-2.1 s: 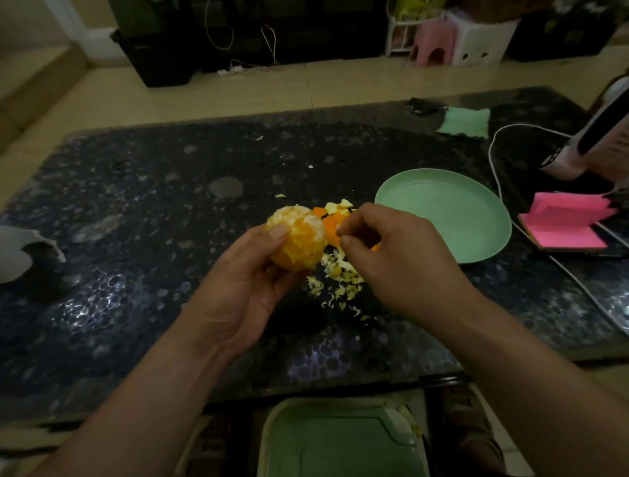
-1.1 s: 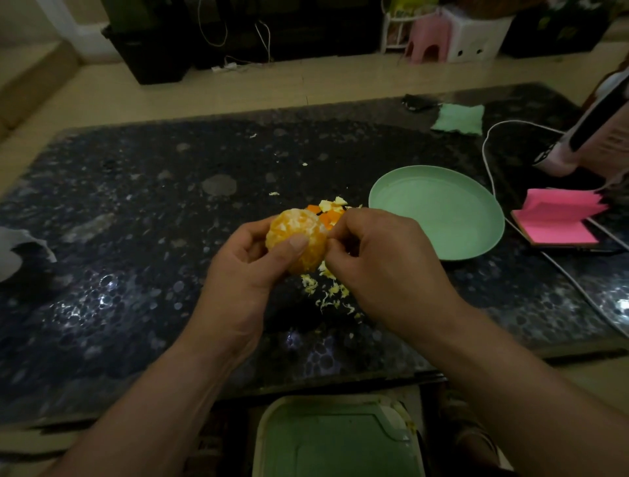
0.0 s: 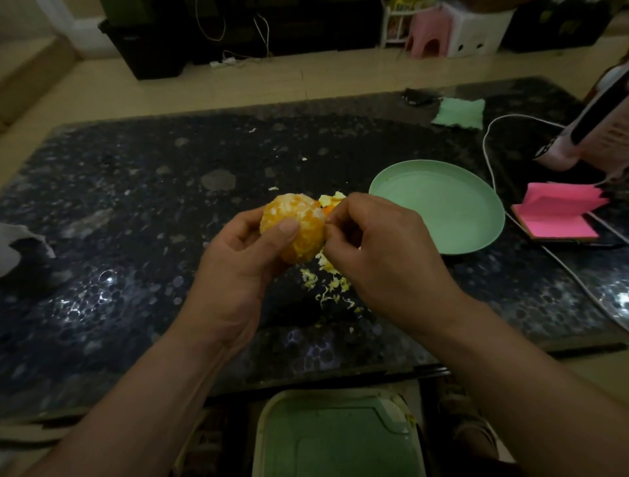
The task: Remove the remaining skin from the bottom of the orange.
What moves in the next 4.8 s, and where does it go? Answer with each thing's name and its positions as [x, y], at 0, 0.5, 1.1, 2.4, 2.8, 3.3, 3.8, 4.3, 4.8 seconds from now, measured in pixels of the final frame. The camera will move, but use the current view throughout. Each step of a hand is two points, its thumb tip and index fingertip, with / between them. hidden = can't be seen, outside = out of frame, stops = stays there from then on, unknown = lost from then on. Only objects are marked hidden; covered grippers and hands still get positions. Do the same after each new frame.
peeled orange: [293, 227] [282, 230] [294, 241] [294, 241] [292, 231] [288, 232] [289, 233] [291, 235] [301, 234]
left hand: [294, 218]/[287, 208] [268, 222]/[288, 213] [287, 234]/[297, 221] [297, 243]/[289, 214] [284, 226]/[290, 210] [278, 232]/[286, 210] [276, 231]/[289, 210] [279, 235]/[290, 212] [290, 220]/[311, 212]
right hand: [330, 230]/[332, 237] [346, 236]/[358, 264] [321, 235]/[324, 239] [324, 238]/[327, 242] [340, 226]/[343, 232] [325, 225]/[324, 231] [327, 223]/[328, 232] [328, 227]/[330, 238] [339, 225]/[342, 236]

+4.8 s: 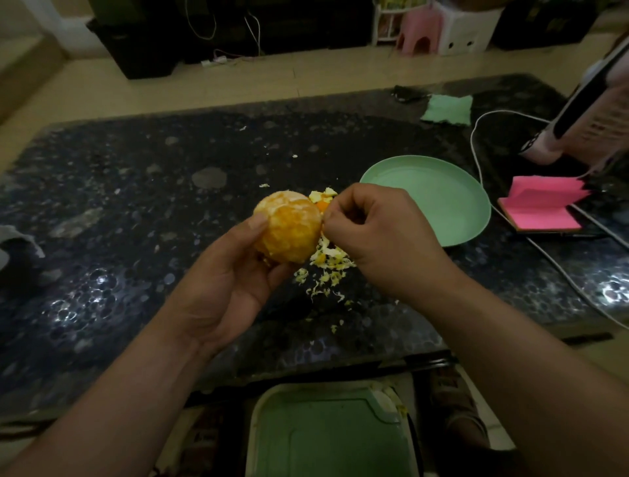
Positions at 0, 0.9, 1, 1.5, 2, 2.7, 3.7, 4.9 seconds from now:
peeled orange: [288, 227] [261, 235] [261, 236] [273, 239] [274, 241] [269, 231] [252, 235] [280, 231]
left hand: [276, 213]/[298, 205] [241, 221]/[290, 222] [244, 220]/[288, 220] [251, 221]/[283, 216] [254, 221]/[282, 216] [242, 214]/[279, 203] [234, 226]/[283, 228] [267, 223]/[277, 208]
right hand: [326, 218]/[329, 229] [295, 226]/[299, 230] [295, 231]/[299, 232] [313, 229]/[315, 236] [311, 234]/[316, 241] [307, 224]/[309, 232] [340, 231]/[331, 245] [307, 227]/[309, 225]

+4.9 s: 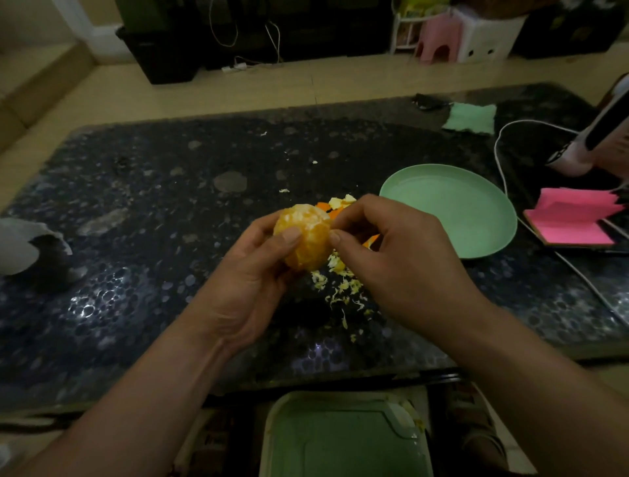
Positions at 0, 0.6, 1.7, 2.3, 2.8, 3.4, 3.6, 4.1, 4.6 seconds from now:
peeled orange: [304, 237] [303, 239] [308, 246] [303, 253] [303, 261] [303, 258] [302, 250] [305, 251] [308, 250]
left hand: [293, 229]/[301, 214] [323, 248]/[295, 214] [303, 252]/[298, 220] [332, 264]/[304, 226] [328, 275]/[304, 230] [319, 265]/[299, 233] [307, 248]/[302, 234] [307, 253]/[305, 231] [303, 252]/[307, 232]
right hand: [333, 235]/[335, 233] [331, 240]/[337, 248] [353, 242]/[355, 253] [328, 253]/[331, 248] [335, 260]/[343, 264] [361, 246]/[355, 240] [355, 248]/[346, 242] [336, 246]/[338, 249] [342, 247]/[353, 253]

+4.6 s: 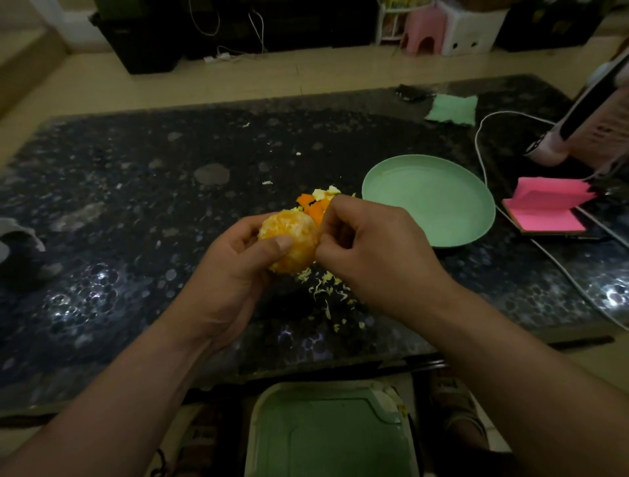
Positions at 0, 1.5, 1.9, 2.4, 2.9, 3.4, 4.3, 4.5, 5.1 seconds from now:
peeled orange: [289, 241] [275, 214] [275, 217] [268, 224] [276, 235] [281, 239] [273, 236] [277, 236] [285, 233]
left hand: [283, 243]/[288, 222] [306, 240]/[285, 205] [295, 240]/[280, 211] [296, 239]/[263, 215] [303, 254]/[264, 225] [304, 265]/[272, 233] [297, 259]/[269, 218] [298, 261]/[271, 219] [299, 264]/[288, 214]
right hand: [322, 237]/[333, 243] [302, 231]/[305, 197] [303, 223]/[307, 198] [293, 232]/[305, 219] [306, 236]/[312, 236] [314, 239]/[322, 243] [306, 236]/[306, 231] [309, 233]/[315, 237] [323, 225]/[324, 229]

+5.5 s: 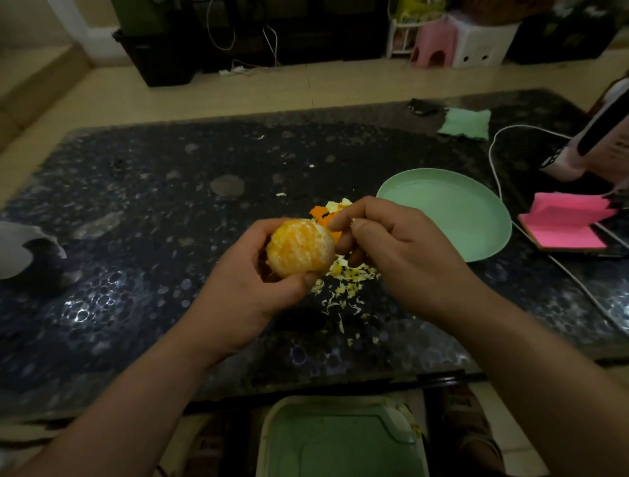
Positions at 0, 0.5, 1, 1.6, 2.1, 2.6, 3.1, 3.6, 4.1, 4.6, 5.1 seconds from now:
left hand: [314, 281]/[303, 229] [310, 282]/[299, 221] [309, 274]/[301, 226] [317, 260]/[300, 232] [317, 265]/[302, 240] [314, 267]/[296, 235] [315, 278]/[302, 239] [298, 272]/[300, 233] [322, 282]/[299, 228] [308, 288]/[305, 236] [294, 268]/[300, 231]
right hand: [355, 223]/[335, 233] [326, 250]/[333, 258] [353, 221]/[348, 221] [326, 242]/[325, 243] [340, 243]/[344, 249] [326, 250]/[326, 247] [335, 249]/[342, 254] [338, 234]/[332, 241] [333, 253]/[332, 252] [346, 243]/[354, 253] [352, 231]/[353, 232]

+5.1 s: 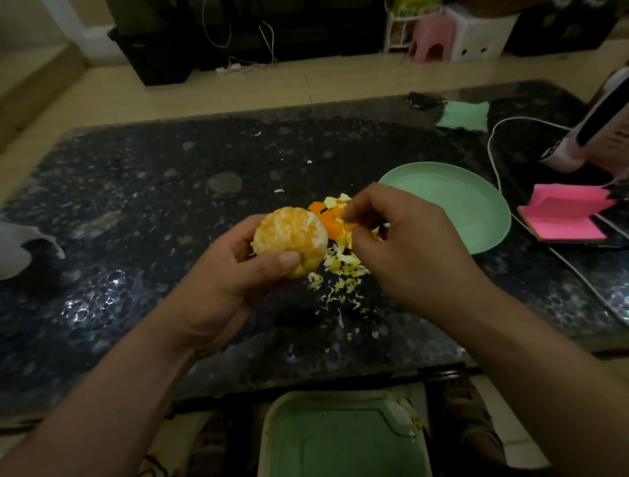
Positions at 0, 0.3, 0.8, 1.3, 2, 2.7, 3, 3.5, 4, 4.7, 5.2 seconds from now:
peeled orange: [291, 241] [291, 246] [298, 253] [295, 255] [299, 255] [285, 237] [289, 245] stops
left hand: [291, 263]/[297, 226] [300, 268]/[299, 231] [315, 283]/[306, 240] [301, 277]/[301, 235] [306, 277]/[304, 229] [284, 243]/[293, 224] [304, 258]/[290, 235] [292, 249]/[291, 230] [301, 257]/[285, 233] stops
right hand: [349, 225]/[350, 226] [325, 242]/[324, 238] [336, 248]/[342, 255] [330, 246]/[328, 245] [336, 242]/[341, 247] [317, 236]/[323, 235] [327, 241]/[327, 247] [349, 223]/[347, 244] [322, 240]/[324, 246] [342, 222]/[333, 235] [325, 244]/[328, 243]

